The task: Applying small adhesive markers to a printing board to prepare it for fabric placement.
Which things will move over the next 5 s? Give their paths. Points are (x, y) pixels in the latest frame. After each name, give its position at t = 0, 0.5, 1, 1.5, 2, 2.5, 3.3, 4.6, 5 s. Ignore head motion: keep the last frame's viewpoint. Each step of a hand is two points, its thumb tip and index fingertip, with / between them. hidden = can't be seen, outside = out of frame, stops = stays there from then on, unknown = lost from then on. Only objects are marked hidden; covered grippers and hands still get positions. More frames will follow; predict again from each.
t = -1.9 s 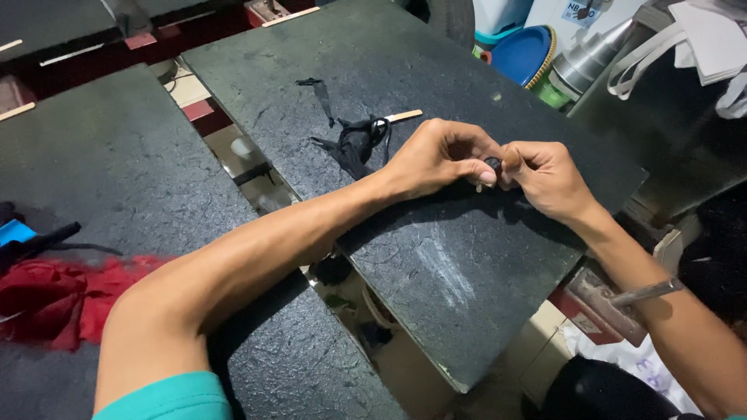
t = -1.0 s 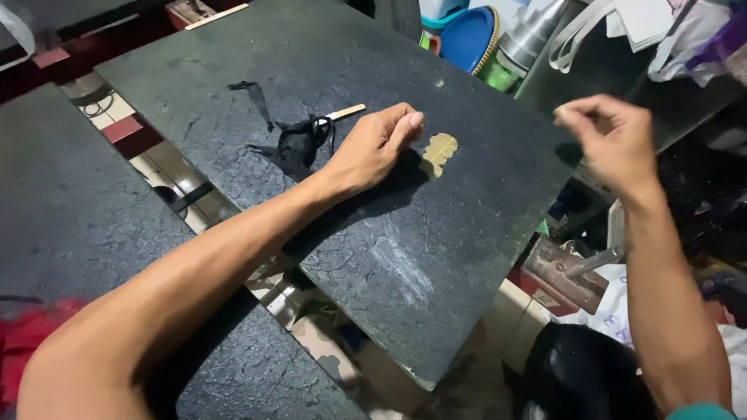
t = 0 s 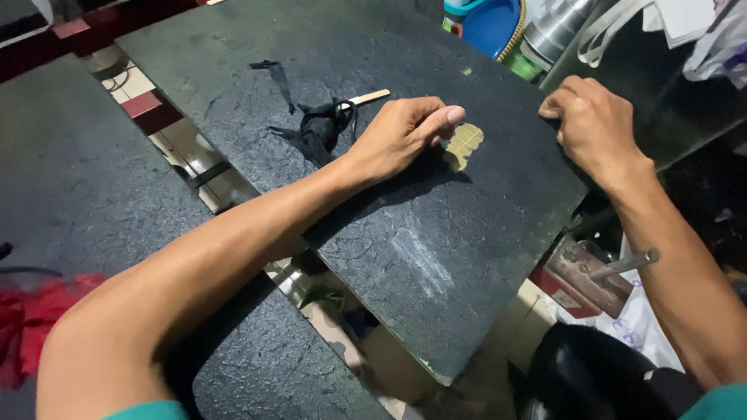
left hand: (460, 110)/(445, 142) (461, 111)/(450, 142) (463, 113)/(452, 143) (463, 114)/(452, 143) (459, 136)/(463, 122) (467, 148)/(465, 135) (467, 143)/(472, 115) (472, 144)/(474, 111) (466, 135)/(471, 107)
right hand: (571, 118)/(550, 111) (562, 107)/(550, 109) (546, 104)/(544, 112) (562, 107)/(560, 121) (586, 74)/(564, 96) (510, 125)/(469, 127) (482, 144)/(467, 127) (479, 145)/(465, 126) (475, 154)/(466, 124)

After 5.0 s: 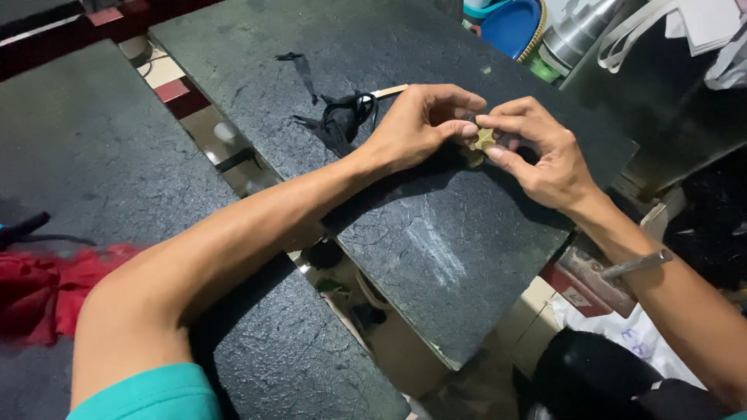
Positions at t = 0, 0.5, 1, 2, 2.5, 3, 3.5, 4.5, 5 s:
left hand: (481, 128)/(488, 102) (484, 132)/(478, 119) (476, 128)/(480, 114) (475, 102)/(467, 128) (487, 134)/(479, 134) (479, 109)/(476, 124) (493, 137)/(451, 151) (493, 121)/(454, 146) (443, 93)/(462, 83)
right hand: (489, 148)/(482, 118) (489, 159)/(483, 115) (487, 159)/(481, 122) (711, 38)/(715, 38) (604, 150)/(611, 125) (674, 160)/(640, 157) (500, 305)/(507, 280) (491, 316)/(488, 306) (557, 232)/(537, 232)

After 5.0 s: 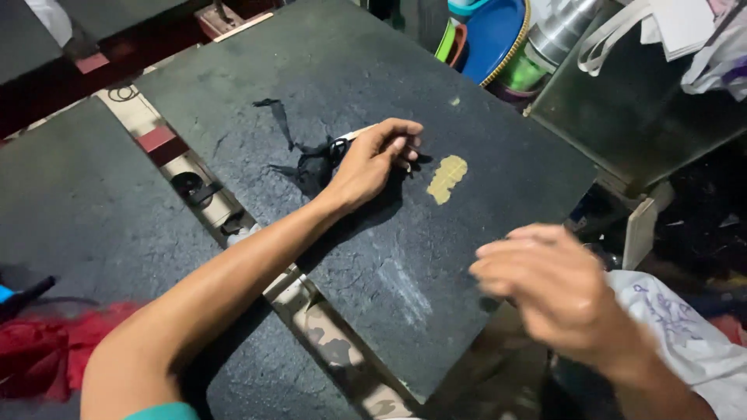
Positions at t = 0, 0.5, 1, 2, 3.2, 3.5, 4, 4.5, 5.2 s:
left hand: (404, 138)/(422, 128) (384, 110)/(404, 131) (389, 109)/(406, 133) (401, 126)/(404, 139) (385, 128)/(398, 127) (386, 132)/(398, 123) stops
right hand: (493, 284)/(477, 284) (449, 189)/(434, 159) (471, 199)/(467, 190) (467, 193)/(453, 166) (441, 150)/(431, 156) (434, 162)/(433, 159) (438, 161)/(435, 161) (436, 156)/(440, 167) (425, 169)/(428, 165)

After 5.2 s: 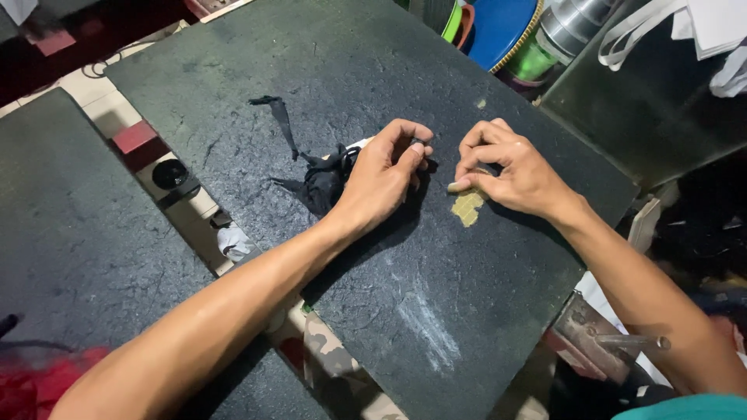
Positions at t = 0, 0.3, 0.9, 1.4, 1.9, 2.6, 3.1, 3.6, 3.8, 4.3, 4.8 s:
small dark wad of adhesive: (417, 142) (417, 142) (418, 143) (419, 143) (434, 157) (457, 177) (462, 187) (458, 189) (457, 190) (452, 165) hidden
left hand: (418, 146)/(430, 136) (420, 145)/(431, 136) (420, 145)/(431, 137) (421, 147)/(432, 137) (461, 183)/(465, 166) (470, 191)/(467, 161) (469, 199)/(476, 180) (465, 187)/(472, 160) (460, 181)/(468, 153) (461, 174)/(474, 140) (456, 157)/(474, 139)
right hand: (452, 185)/(455, 181) (456, 174)/(462, 180) (456, 167)/(471, 179) (469, 156)/(477, 167) (512, 192)/(468, 140) (465, 177)/(469, 154) (462, 191)/(462, 157) (468, 177)/(462, 140) (465, 167)/(466, 136) (464, 157)/(469, 138) (484, 153)/(472, 136)

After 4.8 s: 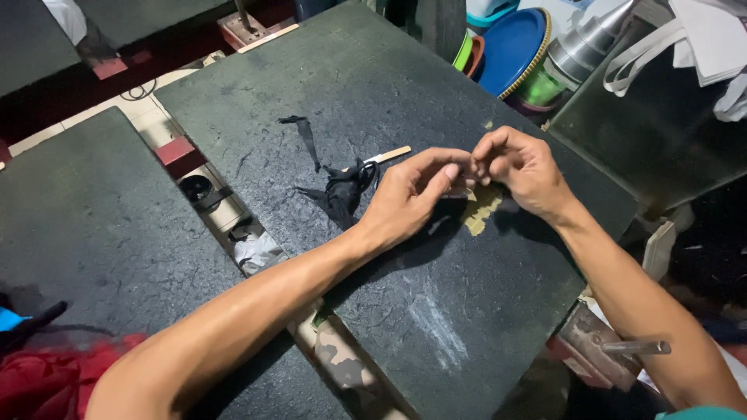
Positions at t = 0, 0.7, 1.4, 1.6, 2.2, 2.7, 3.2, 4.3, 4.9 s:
left hand: (461, 169)/(478, 153) (437, 158)/(447, 160) (420, 151)/(438, 147) (418, 149)/(439, 146) (420, 149)/(440, 147) (420, 149)/(439, 146) (420, 150)/(439, 146) (425, 153)/(442, 150) (433, 152)/(449, 151)
right hand: (488, 166)/(477, 152) (506, 203)/(497, 208) (466, 237)/(467, 220) (461, 230)/(465, 225) (458, 221)/(466, 229) (460, 223)/(469, 234) (458, 237)/(470, 223) (462, 232)/(468, 238) (492, 237)/(494, 249)

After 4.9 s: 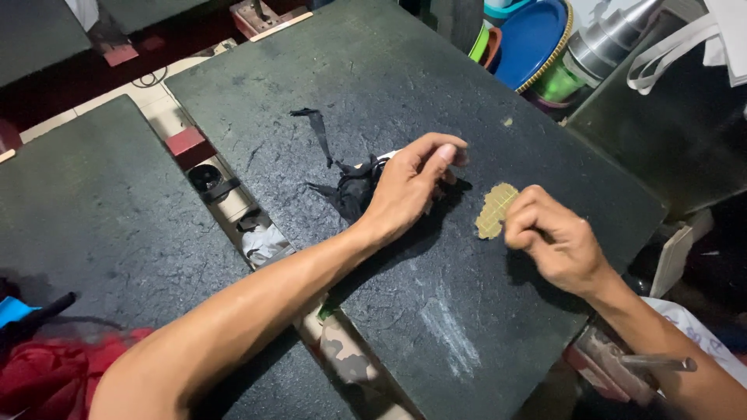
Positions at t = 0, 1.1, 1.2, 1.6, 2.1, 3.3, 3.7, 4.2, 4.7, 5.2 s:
small dark wad of adhesive: hidden (485, 192) (485, 190) (483, 187) (482, 184) hidden (451, 156) (457, 162) (457, 167) (466, 170)
left hand: (449, 146)/(466, 144) (492, 214)/(492, 178) (492, 204)/(492, 177) (492, 194)/(498, 177) (487, 191)/(497, 171) (475, 182)/(482, 161) (445, 150)/(468, 143) (456, 145)/(469, 165) (454, 146)/(468, 165) (462, 162)/(475, 154)
right hand: (508, 237)/(509, 249) (518, 215)/(494, 198) (517, 213)/(493, 197) (523, 205)/(492, 188) (527, 190)/(495, 187) (523, 196)/(502, 191) (475, 240)/(478, 226) (473, 232)/(479, 234) (476, 232)/(488, 242) (483, 232)/(495, 245)

